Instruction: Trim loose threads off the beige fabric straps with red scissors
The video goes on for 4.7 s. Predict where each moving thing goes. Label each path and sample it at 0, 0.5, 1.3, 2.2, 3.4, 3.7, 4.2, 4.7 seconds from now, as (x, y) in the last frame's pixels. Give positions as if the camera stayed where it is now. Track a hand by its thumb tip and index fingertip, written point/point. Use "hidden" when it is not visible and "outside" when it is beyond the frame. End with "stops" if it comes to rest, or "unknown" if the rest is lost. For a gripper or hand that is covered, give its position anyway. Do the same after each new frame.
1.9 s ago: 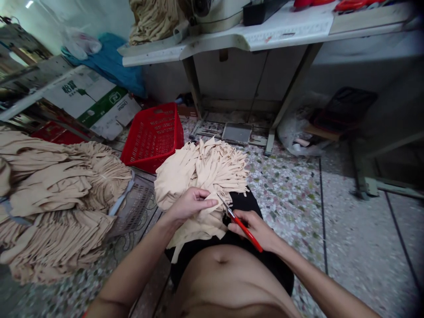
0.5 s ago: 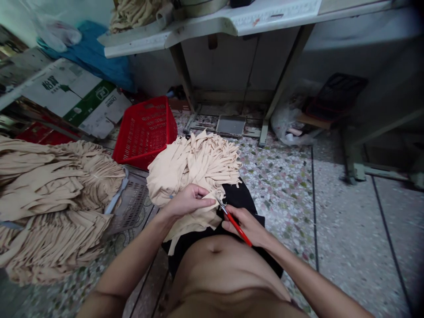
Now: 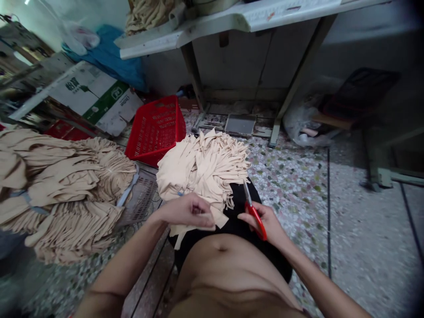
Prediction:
red-handled scissors: (253, 210) (241, 195) (256, 170) (249, 176) (241, 210) (239, 214) (240, 215) (242, 217)
beige fabric strap piece: (216, 218) (203, 217) (203, 217) hidden hidden hidden hidden hidden
beige fabric strap piece: hidden (206, 185) (213, 192) (222, 192) (208, 186) (211, 189) (213, 191) (216, 190)
left hand: (212, 229)/(210, 230) (201, 180)/(200, 178) (209, 188)/(211, 199) (219, 200)/(224, 200) (216, 186)/(218, 185) (220, 190)/(219, 194) (223, 192)/(222, 195) (226, 192)/(225, 194)
right hand: (238, 215)/(252, 220) (225, 199)/(236, 203) (235, 184)/(246, 181) (229, 182)/(236, 185) (232, 211)/(236, 217) (227, 217)/(236, 221) (228, 218)/(243, 221) (230, 220)/(242, 223)

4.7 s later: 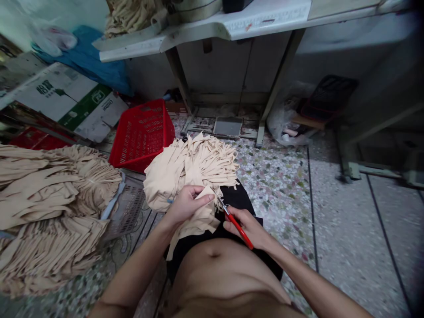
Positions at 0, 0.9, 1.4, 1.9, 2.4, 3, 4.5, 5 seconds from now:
red-handled scissors: (233, 221) (234, 221) (244, 212) (233, 199) (232, 186) (231, 180) (226, 212) (227, 215)
beige fabric strap piece: (206, 195) (210, 204) (208, 223) (195, 220) (195, 220) hidden hidden hidden
beige fabric strap piece: hidden hidden hidden (192, 187) (196, 182) (205, 189) (202, 195) (206, 201)
left hand: (215, 197)/(215, 199) (221, 208)/(216, 214) (211, 237)/(206, 240) (185, 184)/(185, 181) (194, 186)/(191, 181) (209, 196)/(211, 193) (209, 196)/(209, 199) (215, 203)/(214, 209)
right hand: (221, 225)/(233, 226) (222, 226)/(237, 227) (229, 217)/(240, 220) (218, 204)/(227, 202) (213, 192)/(223, 191) (210, 187)/(222, 184) (215, 214)/(225, 219) (215, 221)/(231, 223)

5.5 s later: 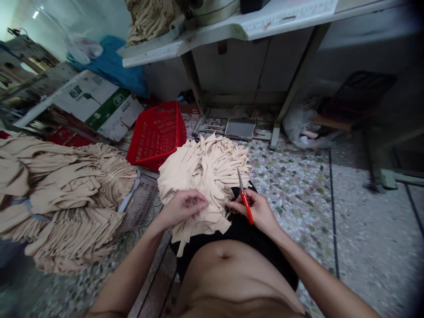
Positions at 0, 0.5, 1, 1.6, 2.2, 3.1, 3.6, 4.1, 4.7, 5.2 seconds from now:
red-handled scissors: (245, 200) (250, 200) (253, 193) (250, 204) (242, 219) (248, 223) (259, 218) (242, 204) (245, 193) (254, 180)
beige fabric strap piece: hidden (218, 180) (223, 200) (216, 191) (216, 196) (225, 201) (211, 232) (207, 217) (207, 217) hidden
beige fabric strap piece: hidden hidden hidden hidden hidden hidden hidden (206, 182) (208, 186) (222, 186)
left hand: (206, 207)/(207, 203) (219, 182)/(217, 180) (228, 206)/(228, 205) (224, 194)/(225, 194) (224, 200)/(218, 205) (234, 206)/(233, 211) (217, 240)/(211, 242) (202, 180)/(202, 178) (206, 182)/(203, 176) (226, 191)/(220, 184)
right hand: (229, 205)/(239, 206) (234, 207)/(244, 209) (230, 201)/(243, 199) (238, 206)/(246, 210) (230, 223)/(242, 225) (236, 227)/(249, 230) (242, 224)/(256, 226) (227, 212)/(235, 210) (227, 200)/(239, 200) (232, 186)/(242, 186)

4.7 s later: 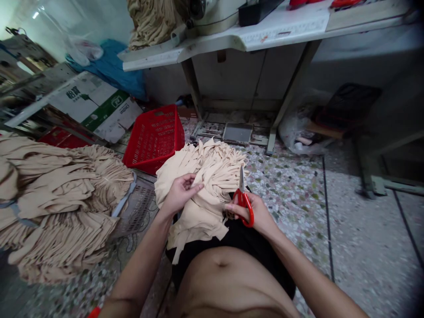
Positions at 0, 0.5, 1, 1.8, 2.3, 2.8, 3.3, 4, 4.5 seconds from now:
red-handled scissors: (243, 199) (252, 186) (255, 192) (238, 217) (240, 219) (244, 222) (252, 221) (242, 214) (240, 183)
beige fabric strap piece: (206, 191) (221, 192) (221, 194) (213, 191) (215, 194) (222, 200) (215, 205) (203, 219) hidden
beige fabric strap piece: hidden hidden hidden hidden hidden hidden hidden (203, 184) (215, 187)
left hand: (205, 187)/(202, 181) (225, 197)/(219, 190) (227, 197)/(226, 202) (224, 193)/(222, 196) (225, 196)/(224, 197) (235, 206)/(234, 208) (225, 209)/(220, 213) (197, 183)/(201, 180) (211, 204)/(222, 197)
right hand: (226, 206)/(237, 206) (230, 193)/(240, 192) (232, 195)/(244, 197) (227, 218)/(234, 222) (227, 223)/(240, 227) (231, 226)/(243, 228) (238, 222)/(248, 229) (229, 218)/(242, 223) (221, 185)/(230, 188)

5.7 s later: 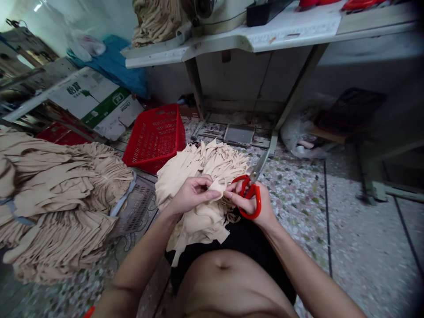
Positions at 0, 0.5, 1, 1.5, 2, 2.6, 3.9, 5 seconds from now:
red-handled scissors: (250, 188) (241, 223) (242, 225) (247, 229) (245, 227) (247, 231) (255, 192) (248, 222)
beige fabric strap piece: (216, 189) (211, 196) (216, 200) (220, 201) (222, 202) (227, 211) hidden hidden
beige fabric strap piece: hidden hidden hidden hidden hidden hidden (227, 202) (216, 187)
left hand: (219, 195)/(215, 194) (218, 198)/(215, 201) (225, 202)/(219, 206) (228, 203)/(222, 208) (230, 204)/(224, 209) (235, 216)/(232, 221) (223, 211)/(227, 204) (226, 188)/(224, 190)
right hand: (225, 194)/(238, 193) (231, 227)/(236, 229) (229, 228)/(242, 231) (233, 236)/(244, 235) (232, 233)/(249, 234) (235, 239)/(250, 240) (235, 193)/(238, 195) (240, 223)/(241, 228)

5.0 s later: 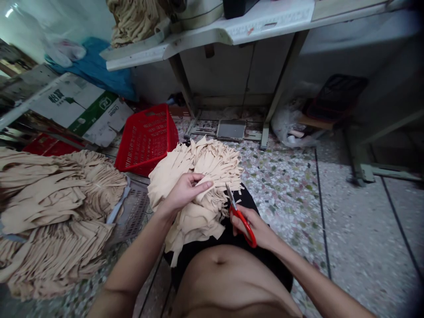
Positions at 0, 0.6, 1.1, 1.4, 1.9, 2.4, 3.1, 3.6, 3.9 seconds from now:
red-handled scissors: (238, 216) (235, 218) (237, 216) (236, 218) (238, 218) (237, 220) (237, 190) (240, 200) (231, 187)
beige fabric strap piece: (205, 185) (207, 192) (211, 191) (212, 193) (213, 194) (218, 202) (201, 210) (197, 218) (197, 218)
left hand: (214, 184)/(213, 187) (216, 194)/(214, 196) (221, 192)/(218, 195) (222, 193)/(220, 196) (223, 197)/(220, 199) (228, 208)/(223, 212) (197, 205)/(200, 203) (196, 181)/(193, 176) (201, 176)/(198, 164)
right hand: (230, 217)/(233, 223) (222, 221)/(235, 224) (226, 221)/(233, 224) (223, 222)/(234, 224) (226, 224)/(236, 225) (225, 227)/(240, 230) (221, 196)/(229, 195) (223, 204)/(233, 207) (214, 191)/(222, 190)

